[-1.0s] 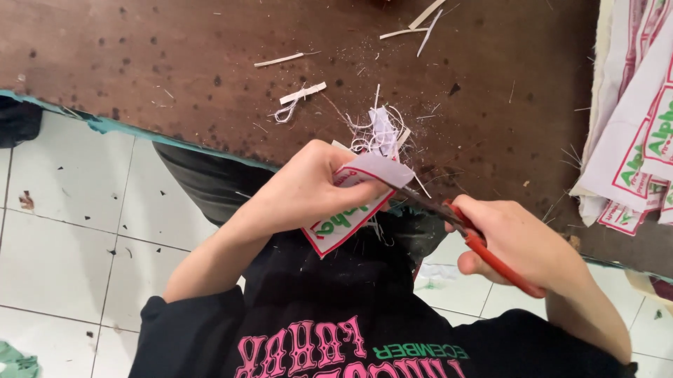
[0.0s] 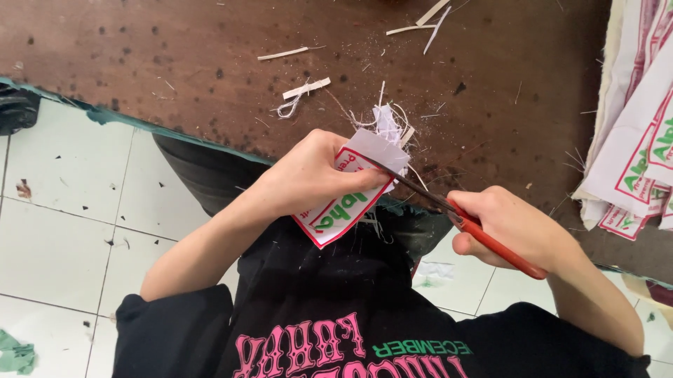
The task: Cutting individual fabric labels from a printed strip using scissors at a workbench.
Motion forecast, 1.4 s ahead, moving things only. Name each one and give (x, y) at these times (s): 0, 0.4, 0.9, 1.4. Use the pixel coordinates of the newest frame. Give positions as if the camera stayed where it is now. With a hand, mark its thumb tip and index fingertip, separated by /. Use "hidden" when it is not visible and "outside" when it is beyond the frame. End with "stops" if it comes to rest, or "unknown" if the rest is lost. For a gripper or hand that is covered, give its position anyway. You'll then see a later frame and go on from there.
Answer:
white Alpha fabric label with red border: (345, 194) (350, 189) (356, 189) (376, 192)
left hand: (385, 177)/(364, 196) (370, 163)/(358, 190) (380, 165)/(339, 184) (395, 161)/(354, 182)
right hand: (439, 238)/(478, 229) (449, 237)/(477, 223) (457, 238)/(468, 226) (475, 240)/(465, 229)

